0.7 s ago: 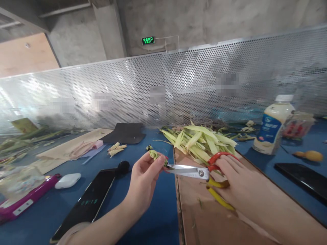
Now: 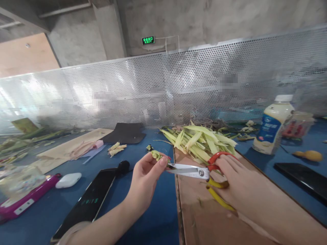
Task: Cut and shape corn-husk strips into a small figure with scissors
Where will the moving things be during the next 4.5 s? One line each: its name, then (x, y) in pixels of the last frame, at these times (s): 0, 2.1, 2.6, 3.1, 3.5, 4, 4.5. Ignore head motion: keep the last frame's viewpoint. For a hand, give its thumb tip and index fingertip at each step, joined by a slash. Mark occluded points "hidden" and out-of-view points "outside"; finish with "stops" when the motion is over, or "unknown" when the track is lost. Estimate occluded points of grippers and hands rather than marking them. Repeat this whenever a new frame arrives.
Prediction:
scissors with red and yellow handles: (203, 174) hidden hidden hidden (204, 165) stops
small woven corn-husk figure: (158, 157) (159, 153) (158, 151) (157, 150) stops
left hand: (166, 157)/(167, 159) (162, 151)/(156, 156) (160, 151)/(156, 154) (160, 151)/(157, 149) (159, 149)/(156, 144) (158, 150)/(155, 142) (158, 149)/(155, 141)

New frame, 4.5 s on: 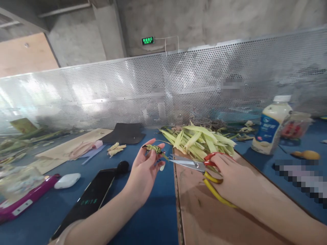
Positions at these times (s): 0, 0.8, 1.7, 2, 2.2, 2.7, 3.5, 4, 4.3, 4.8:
scissors with red and yellow handles: (201, 167) (201, 169) (203, 173) (204, 175) (204, 176) (203, 173) (202, 172) stops
left hand: (157, 149)/(154, 142) (160, 150)/(159, 144) (162, 151)/(161, 144) (162, 151)/(161, 144) (161, 151)/(161, 144) (156, 149)/(155, 144) (158, 150)/(158, 144) (159, 151)/(160, 145) (162, 153)/(162, 149) (160, 155)/(161, 154)
right hand: (208, 171)/(210, 170) (208, 173)/(209, 172) (211, 180)/(207, 176) (204, 172)/(204, 176) (205, 165)/(203, 174) (208, 179)/(204, 176) (210, 176)/(209, 171) (210, 178)/(212, 174) (208, 177)/(211, 172) (208, 174)/(214, 170)

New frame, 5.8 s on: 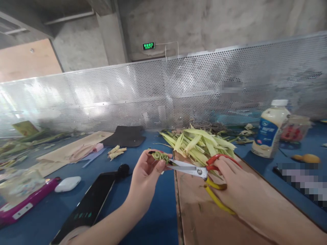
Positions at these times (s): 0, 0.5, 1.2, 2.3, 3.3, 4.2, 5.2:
scissors with red and yellow handles: (202, 173) (202, 173) (202, 172) (203, 172) (202, 172) (208, 163) (202, 172)
right hand: (209, 177)/(215, 174) (212, 177)/(215, 174) (211, 174)/(216, 174) (213, 174)/(215, 175) (213, 178)/(215, 178) (212, 173)/(212, 163) (210, 174)/(214, 171)

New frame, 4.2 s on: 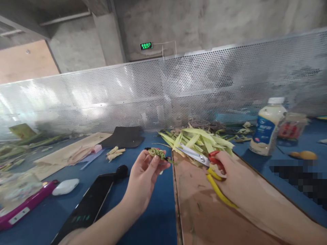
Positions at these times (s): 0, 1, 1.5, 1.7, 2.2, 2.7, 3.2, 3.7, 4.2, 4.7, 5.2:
scissors with red and yellow handles: (206, 162) (200, 172) stops
right hand: (210, 172)/(210, 162) (208, 173)/(212, 170) stops

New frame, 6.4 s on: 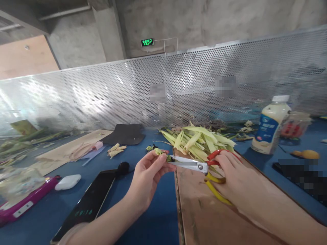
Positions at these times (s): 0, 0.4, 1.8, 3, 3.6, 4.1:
scissors with red and yellow handles: (202, 167) (203, 168) (202, 170) (209, 161) (208, 171) (207, 184)
left hand: (165, 154)/(167, 155) (166, 155)/(168, 157) (167, 155)/(167, 160) (167, 155)/(167, 156) (164, 153)/(165, 148) (162, 153)/(162, 143)

